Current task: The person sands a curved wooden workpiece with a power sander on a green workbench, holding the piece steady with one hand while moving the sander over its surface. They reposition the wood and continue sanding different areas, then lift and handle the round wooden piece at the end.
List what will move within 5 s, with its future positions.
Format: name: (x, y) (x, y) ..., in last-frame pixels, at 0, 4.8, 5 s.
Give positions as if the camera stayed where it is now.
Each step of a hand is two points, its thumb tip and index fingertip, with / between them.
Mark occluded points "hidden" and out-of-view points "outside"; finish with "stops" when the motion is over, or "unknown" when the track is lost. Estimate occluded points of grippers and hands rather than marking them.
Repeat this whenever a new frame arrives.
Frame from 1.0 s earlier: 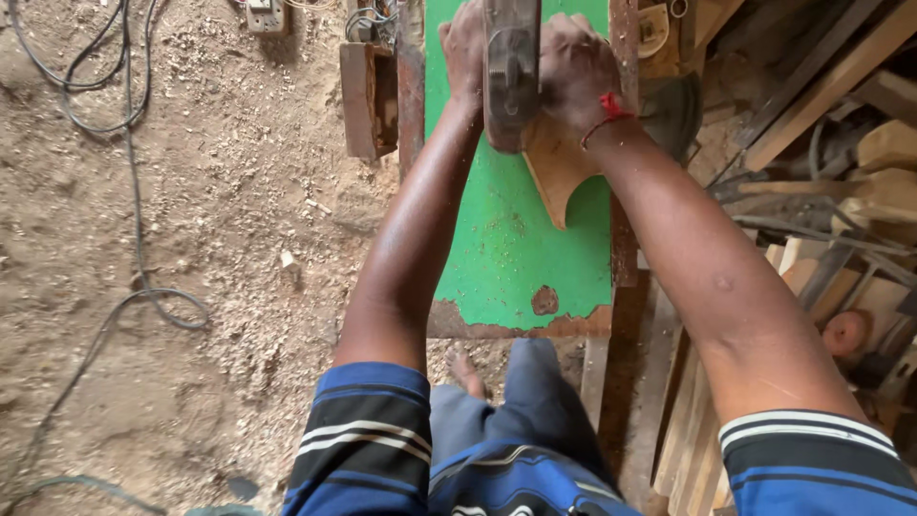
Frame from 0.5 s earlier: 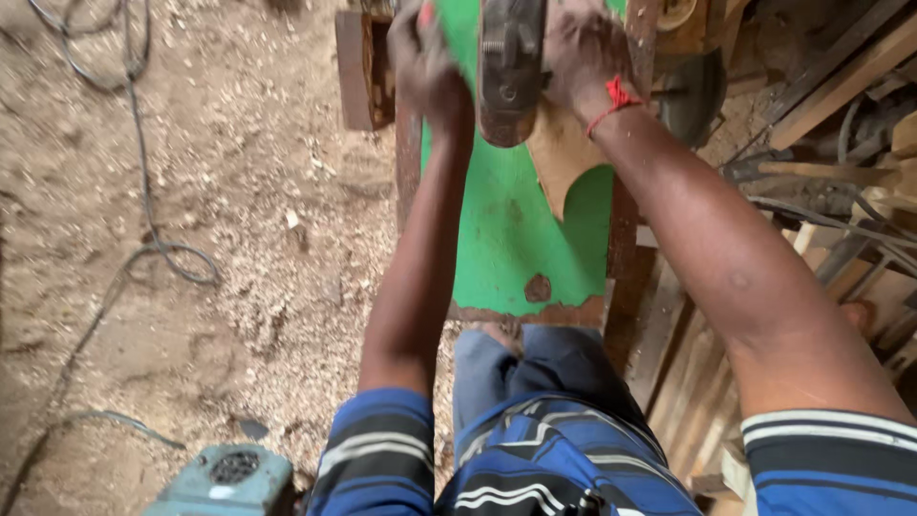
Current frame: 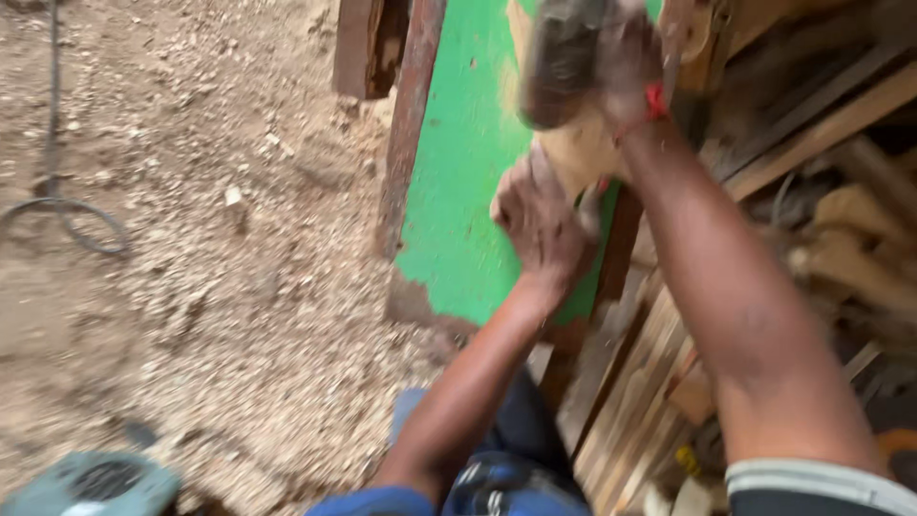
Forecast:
left hand: (603, 183)/(532, 143) (543, 198)/(519, 154) (536, 198)/(522, 153)

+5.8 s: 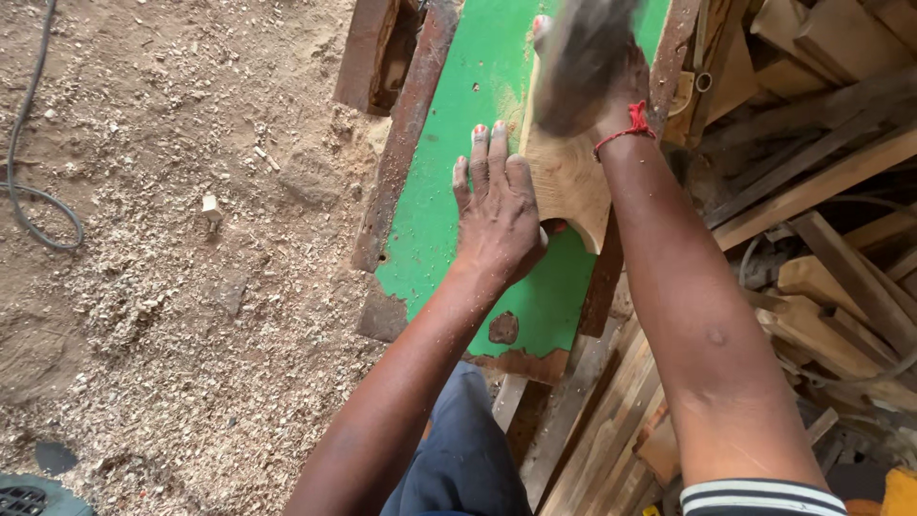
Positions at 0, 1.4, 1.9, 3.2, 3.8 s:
curved wooden workpiece: (567, 161) (559, 166) (553, 168) stops
left hand: (539, 206)/(512, 160) (533, 219)/(509, 159) (542, 228)/(508, 169) (531, 224)/(506, 171) (525, 226)/(505, 167)
right hand: (558, 27)/outside (547, 58)/(572, 48) (551, 68)/(569, 49) (545, 49)/(571, 56) (537, 64)/(566, 58)

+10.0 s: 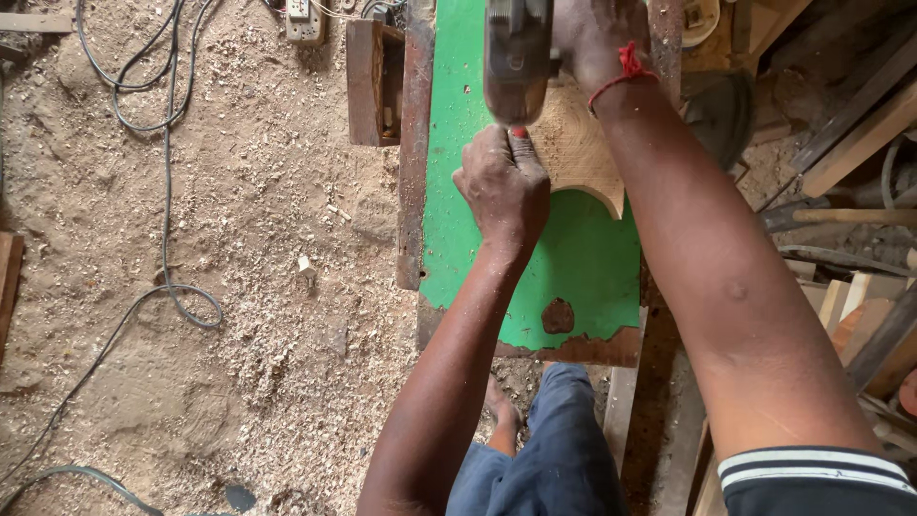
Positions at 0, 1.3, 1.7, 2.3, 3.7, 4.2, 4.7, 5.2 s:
curved wooden workpiece: (573, 132) (571, 129) (569, 129) (562, 128) (568, 130) (596, 125) stops
left hand: (521, 128)/(516, 146) (521, 131)/(516, 137) (517, 127)/(514, 148) (514, 131)/(511, 139) (521, 129)/(516, 149) (536, 120)/(527, 134) stops

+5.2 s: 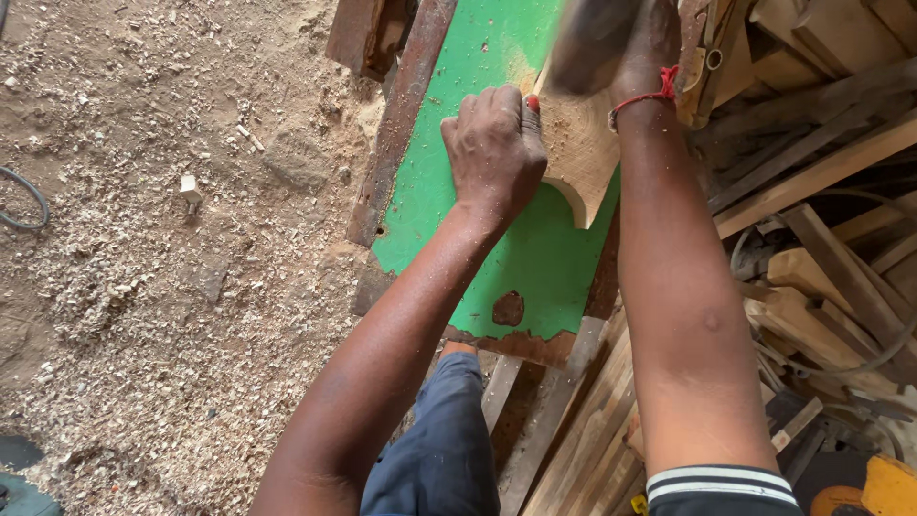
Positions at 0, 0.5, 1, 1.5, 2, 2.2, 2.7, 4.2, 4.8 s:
curved wooden workpiece: (577, 126) (571, 127) (568, 128) stops

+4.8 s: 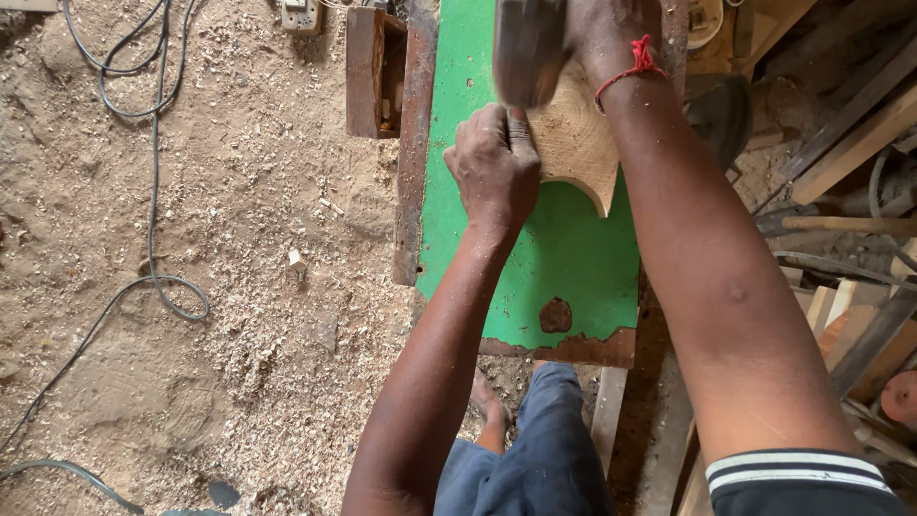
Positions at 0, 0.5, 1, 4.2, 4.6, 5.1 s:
curved wooden workpiece: (573, 123) (579, 124) (583, 116) stops
left hand: (518, 105)/(514, 123) (522, 102)/(517, 122) (529, 102)/(522, 119) (534, 78)/(524, 96) stops
right hand: outside/(574, 4) outside outside unknown

